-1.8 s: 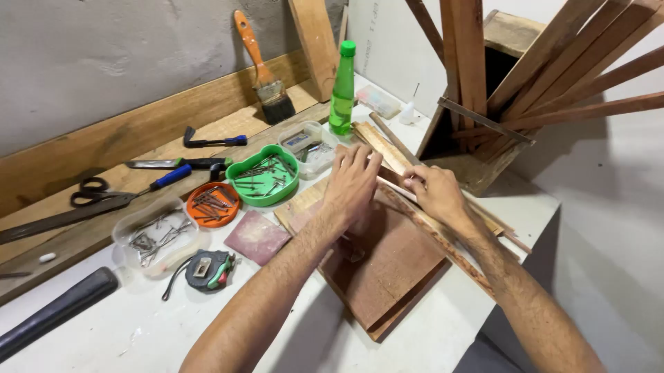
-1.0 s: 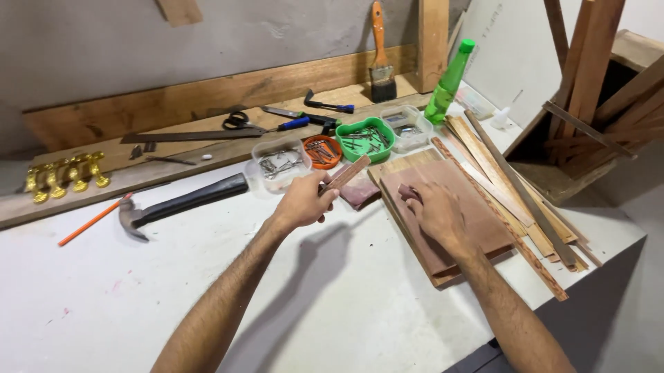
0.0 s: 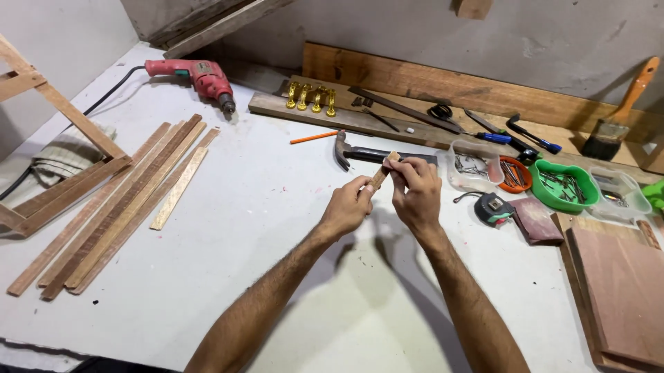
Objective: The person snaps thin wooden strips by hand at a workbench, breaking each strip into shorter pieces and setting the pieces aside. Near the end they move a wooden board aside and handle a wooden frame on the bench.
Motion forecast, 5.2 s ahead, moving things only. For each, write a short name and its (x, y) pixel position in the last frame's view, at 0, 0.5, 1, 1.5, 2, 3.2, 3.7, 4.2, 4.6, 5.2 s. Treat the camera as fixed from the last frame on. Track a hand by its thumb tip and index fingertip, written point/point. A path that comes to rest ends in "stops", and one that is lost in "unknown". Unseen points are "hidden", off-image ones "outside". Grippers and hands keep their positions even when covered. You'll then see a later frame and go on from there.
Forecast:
short reddish-brown wooden strip: (375, 181) (371, 185) (383, 193) (380, 186) (384, 185) (363, 198) (343, 198) (345, 199) (352, 199) (364, 194)
small folded maroon sandpaper: (389, 164) (387, 164) (397, 181) (386, 179) (405, 170) (372, 207) (348, 208) (356, 199) (366, 197) (373, 196)
left hand: (371, 187)/(377, 191) (365, 190)/(368, 194) (377, 194)/(381, 197) (376, 187)/(380, 192) (377, 188)/(378, 196) (359, 198)/(362, 201) (342, 194)/(346, 200) (338, 198)/(342, 203) (346, 198)/(348, 204) (366, 192)/(368, 199)
right hand: (393, 171)/(393, 163) (391, 170)/(391, 162) (397, 193)/(398, 182) (397, 181)/(389, 175) (414, 176)/(407, 169) (381, 210)/(369, 207) (357, 213)/(346, 209) (365, 202)/(353, 199) (374, 200)/(363, 196) (381, 198)/(368, 194)

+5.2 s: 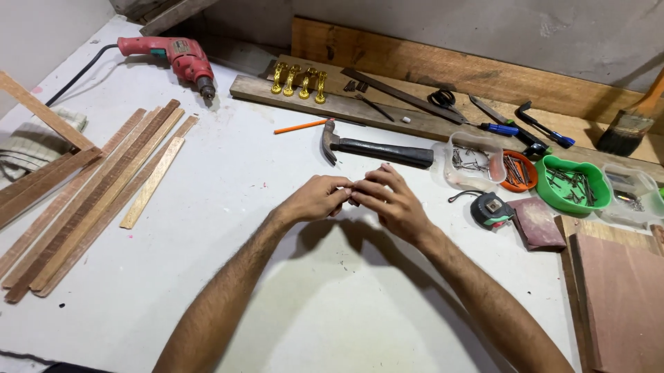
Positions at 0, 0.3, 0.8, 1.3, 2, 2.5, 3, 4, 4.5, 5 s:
short reddish-brown wooden strip: (349, 193) (345, 194) (360, 182) (346, 169) (347, 188) (355, 175) (349, 186) (360, 186) (357, 171) (349, 184)
small folded maroon sandpaper: (355, 199) (363, 185) (403, 165) (379, 192) (384, 161) (350, 177) (370, 172) (344, 201) (349, 193) (365, 175)
left hand: (351, 191)/(354, 198) (339, 193)/(343, 200) (347, 191)/(351, 192) (349, 181)/(347, 175) (324, 199)/(323, 205) (336, 197)/(337, 201) (330, 201)/(331, 207) (337, 202)/(344, 208) (334, 191)/(342, 198) (330, 200)/(336, 207)
right hand: (367, 198)/(352, 194) (377, 186)/(362, 181) (405, 174)/(404, 164) (365, 198)/(370, 182) (382, 161)/(386, 150) (364, 187)/(361, 177) (388, 171)/(377, 166) (358, 201)/(340, 197) (363, 193)/(347, 188) (376, 174)/(363, 172)

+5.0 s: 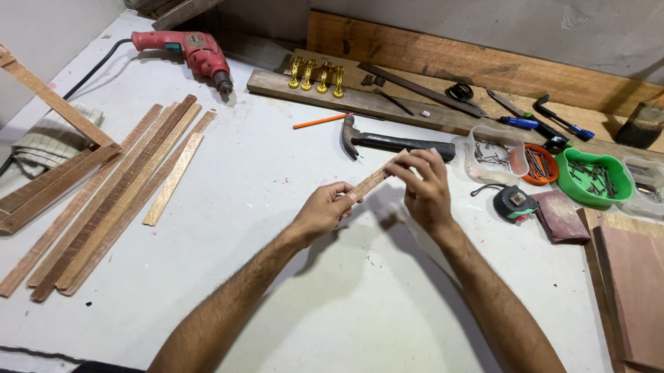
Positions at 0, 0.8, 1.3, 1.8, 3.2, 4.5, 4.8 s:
short reddish-brown wooden strip: (372, 180) (371, 187) (373, 183) (376, 183) (357, 170) (174, 174) (172, 172)
small folded maroon sandpaper: (389, 171) (386, 176) (363, 189) (374, 188) (385, 163) (176, 177) (173, 177)
left hand: (354, 197)/(359, 205) (354, 200)/(355, 203) (356, 194)/(355, 193) (356, 197)/(359, 202) (335, 192)/(340, 199) (181, 195)/(159, 174) (175, 196)/(162, 180)
right hand: (400, 170)/(387, 168) (397, 172)/(383, 168) (375, 196)/(360, 186) (385, 190)/(369, 184) (398, 166)/(391, 160) (182, 166)/(195, 150) (180, 170)/(190, 157)

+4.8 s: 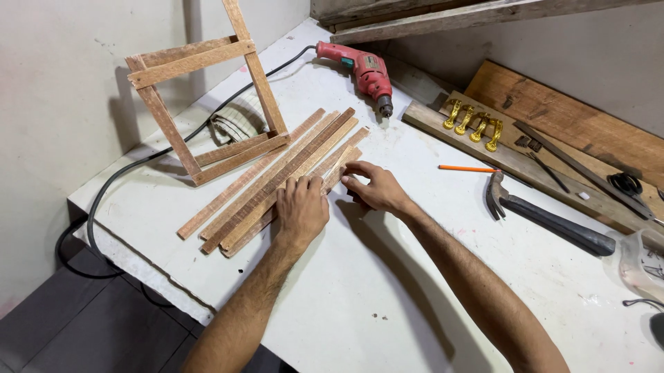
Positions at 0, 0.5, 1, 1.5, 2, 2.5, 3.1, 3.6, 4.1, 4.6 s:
short reddish-brown wooden strip: (332, 177) (349, 189) stops
small folded maroon sandpaper: (353, 189) (441, 216) outside outside outside outside outside outside outside outside
left hand: (323, 198)/(317, 180) (381, 221)/(377, 208) (578, 328)/(577, 314) outside outside outside outside outside outside outside
right hand: (343, 179)/(348, 168) (428, 223)/(420, 197) (631, 344)/(627, 312) outside outside outside outside outside outside outside

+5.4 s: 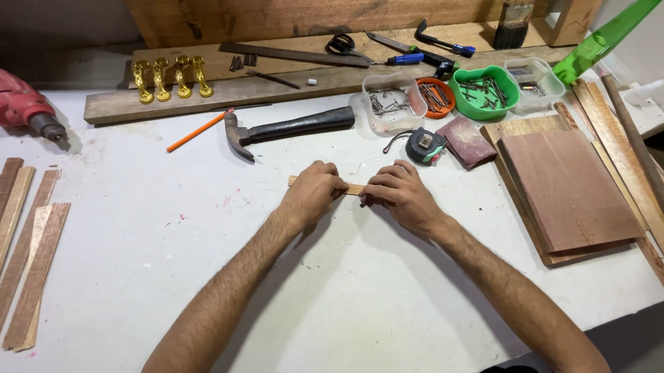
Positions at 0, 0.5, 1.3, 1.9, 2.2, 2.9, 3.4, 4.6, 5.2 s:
small folded maroon sandpaper: (366, 199) (395, 199) (387, 200) (387, 202) (349, 192) (363, 191) (381, 201) (377, 193) (347, 193)
left hand: (337, 191)/(343, 188) (336, 187)/(337, 187) (335, 189)/(336, 189) (337, 191)/(337, 188) (339, 192)/(335, 188) (332, 187)/(333, 188) (335, 188)/(335, 187) (332, 181)/(332, 188) (334, 191)/(316, 186)
right hand: (370, 204)/(362, 193) (399, 204)/(392, 196) (392, 204)/(382, 198) (393, 210)/(383, 202) (356, 197)/(347, 188) (370, 197)/(361, 187) (386, 208)/(378, 199) (388, 199)/(377, 191) (361, 197)/(346, 189)

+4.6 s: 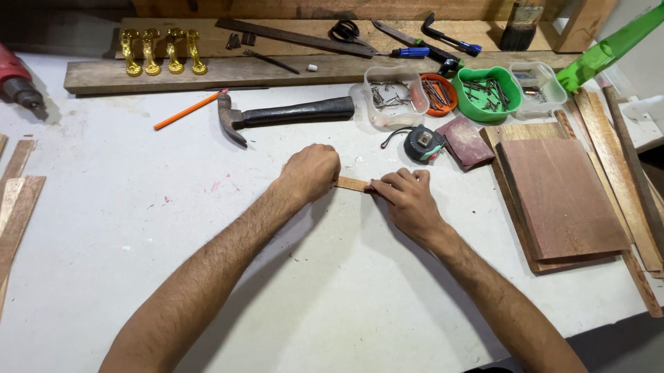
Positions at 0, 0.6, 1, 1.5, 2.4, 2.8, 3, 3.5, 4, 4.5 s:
small folded maroon sandpaper: (371, 189) (342, 187) (353, 194) (342, 185) (319, 178) (337, 183) (322, 177) (393, 170) (385, 160) (332, 200)
short light tan wooden strip: (342, 181) (327, 177) (323, 175) (317, 173) (313, 173) (320, 174) (315, 174) (341, 180) (311, 127) (291, 180)
left hand: (326, 173)/(326, 180) (328, 184)/(310, 177) (309, 171)/(309, 172) (310, 175)/(309, 170) (316, 179)/(313, 171) (314, 175)/(311, 172) (310, 173)/(311, 173) (352, 188)/(353, 182) (307, 117)/(289, 74) (275, 173)/(241, 138)
right hand: (382, 195)/(372, 186) (355, 192)/(340, 183) (362, 201)/(350, 193) (354, 191)/(341, 183) (331, 186)/(321, 179) (344, 189)/(332, 182) (338, 181)/(325, 173) (394, 176)/(386, 165) (390, 167)/(386, 152) (339, 204)/(331, 193)

